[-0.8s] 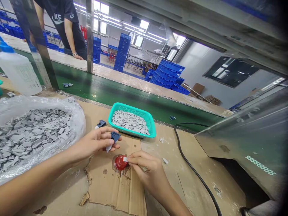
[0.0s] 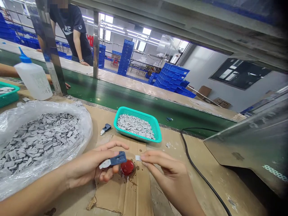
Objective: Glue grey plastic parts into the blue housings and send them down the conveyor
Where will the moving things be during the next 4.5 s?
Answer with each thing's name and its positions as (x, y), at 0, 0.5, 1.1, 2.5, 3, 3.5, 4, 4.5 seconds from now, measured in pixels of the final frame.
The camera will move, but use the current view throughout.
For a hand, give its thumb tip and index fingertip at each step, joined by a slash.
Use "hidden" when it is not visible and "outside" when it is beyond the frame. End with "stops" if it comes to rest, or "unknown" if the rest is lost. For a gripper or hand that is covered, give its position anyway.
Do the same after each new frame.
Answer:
blue housing with grey tip: (115, 160) (111, 170) (116, 162) (98, 94) stops
blue housing with grey tip: (170, 119) (170, 119) (170, 119) (151, 106) (145, 114) (126, 145) (115, 131) (120, 128)
small grey plastic part: (138, 158) (119, 168) (120, 153) hidden hidden hidden hidden hidden
small grey plastic part: hidden hidden hidden hidden hidden (142, 159) (133, 162) (134, 159)
left hand: (122, 150)/(127, 150) (123, 160)/(122, 167) (124, 154)/(130, 153) (156, 105)/(154, 103) unknown
right hand: (145, 162)/(138, 162) (130, 168)/(119, 169) (144, 168)/(131, 150) (150, 131)/(144, 129) unknown

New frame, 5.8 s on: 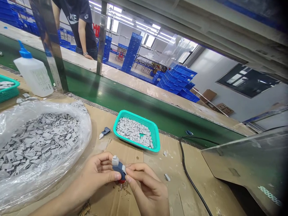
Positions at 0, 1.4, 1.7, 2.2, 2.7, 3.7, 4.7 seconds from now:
blue housing with grey tip: (119, 168) (121, 98) (127, 93) stops
blue housing with grey tip: (105, 132) (105, 132) (105, 132) (105, 132) (105, 132) (114, 145) (121, 170)
small grey plastic part: hidden (154, 138) (154, 146) (138, 183) (139, 188) (129, 175) (127, 171)
left hand: (123, 174)/(119, 169) (125, 100)/(124, 96) (140, 120)/(143, 117) (138, 182)/(136, 168) (126, 171)/(134, 166) (117, 147)/(119, 137) (123, 176)/(121, 169)
right hand: (128, 177)/(123, 173) (157, 140)/(152, 137) (159, 150)/(153, 146) (144, 188)/(141, 185) (147, 188)/(144, 190) (136, 179)/(129, 178) (133, 178)/(128, 175)

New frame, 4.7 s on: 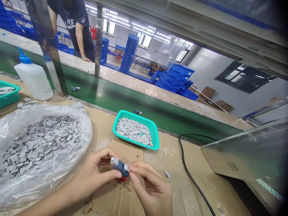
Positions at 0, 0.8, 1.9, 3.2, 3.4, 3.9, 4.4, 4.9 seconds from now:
blue housing with grey tip: (120, 167) (116, 154) (89, 96) stops
blue housing with grey tip: (138, 112) (138, 112) (122, 106) (113, 168) (110, 173) (107, 151) (114, 152) (116, 158)
small grey plastic part: hidden hidden (152, 130) (129, 176) (125, 179) (130, 171) stops
left hand: (123, 172)/(121, 166) (115, 152)/(120, 142) (126, 105)/(125, 103) (127, 172)/(128, 172) (128, 181)/(125, 180) (111, 160)/(115, 151) (118, 157)/(120, 150) (120, 160)/(121, 151)
right hand: (132, 174)/(127, 171) (127, 168)/(127, 154) (153, 131)/(151, 132) (138, 180)/(132, 181) (133, 185)/(126, 187) (137, 175)/(132, 177) (136, 175)/(127, 174) (138, 176)/(131, 175)

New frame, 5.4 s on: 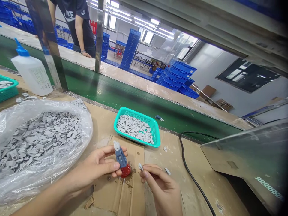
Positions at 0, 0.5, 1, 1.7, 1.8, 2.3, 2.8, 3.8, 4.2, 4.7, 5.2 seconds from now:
blue housing with grey tip: (120, 157) (121, 173) (118, 164) (127, 99) (129, 98) (82, 88) stops
blue housing with grey tip: (160, 118) (160, 118) (160, 118) (160, 118) (160, 118) (144, 106) (144, 95) (124, 160) (120, 168) (117, 150) (122, 153)
small grey plastic part: (141, 167) (130, 174) (124, 168) hidden hidden hidden hidden hidden hidden hidden hidden
small grey plastic part: hidden hidden hidden hidden hidden hidden hidden (130, 165) (129, 173) (130, 169) (130, 169)
left hand: (124, 162)/(127, 150) (131, 185)/(126, 178) (130, 177)/(128, 170) (112, 105)/(116, 103) (115, 103)/(118, 100) (138, 108)/(138, 106) (132, 96)/(132, 100) (134, 166)/(126, 160) (132, 175)/(121, 170) (116, 153)/(120, 142) (119, 154)/(122, 146)
right hand: (144, 171)/(142, 169) (135, 180)/(131, 175) (132, 183)/(125, 173) (142, 130)/(142, 128) (140, 129)/(140, 127) (165, 137)/(161, 135) (148, 128)/(147, 125) (137, 173)/(127, 176) (139, 178)/(131, 175) (137, 172)/(130, 172) (138, 172)/(128, 171)

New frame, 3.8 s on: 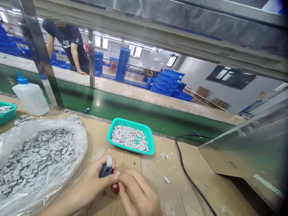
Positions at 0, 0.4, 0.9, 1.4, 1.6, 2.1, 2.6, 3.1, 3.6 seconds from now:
blue housing with grey tip: (107, 169) (104, 177) (102, 160) (106, 163) (106, 163) (104, 169) (67, 171) (39, 182) (105, 111)
small grey plastic part: (118, 174) (118, 182) (122, 179) (122, 180) (122, 178) (116, 171) hidden hidden hidden
left hand: (121, 174)/(115, 170) (120, 185)/(111, 180) (106, 164)/(111, 152) (109, 165)/(113, 157) (110, 166)/(114, 160) (113, 175)/(112, 170) (104, 160)/(106, 154) (90, 151)/(99, 145) (107, 112)/(107, 110)
right hand: (124, 182)/(115, 186) (128, 187)/(119, 184) (129, 182)/(122, 183) (130, 182)/(120, 183) (130, 180)/(122, 181) (121, 177)/(115, 174) (108, 177)/(102, 166) (129, 174)/(128, 158) (131, 136)/(129, 135)

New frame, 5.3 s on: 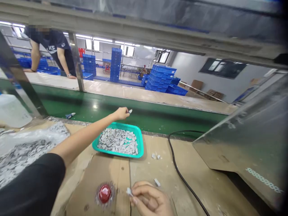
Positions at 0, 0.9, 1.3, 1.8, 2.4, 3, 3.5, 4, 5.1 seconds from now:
blue housing with grey tip: (129, 112) (81, 169) (83, 174) (82, 186) (75, 180) (57, 204) (54, 189) (59, 157) (98, 116)
small grey plastic part: (129, 192) (103, 187) (104, 185) (95, 183) (86, 182) (74, 209) (72, 193) hidden hidden
left hand: (134, 112)/(133, 112) (86, 173)/(89, 164) (90, 181)/(91, 171) (92, 194)/(93, 183) (85, 188)/(87, 181) outside/(77, 199) (63, 196)/(77, 182) (65, 157)/(75, 156) (114, 143)/(122, 140)
right hand: (132, 194)/(132, 194) (113, 188)/(102, 191) (113, 187)/(103, 189) (100, 188)/(94, 187) (93, 193)/(80, 188) (77, 207)/(84, 171) (73, 201)/(78, 172) unknown

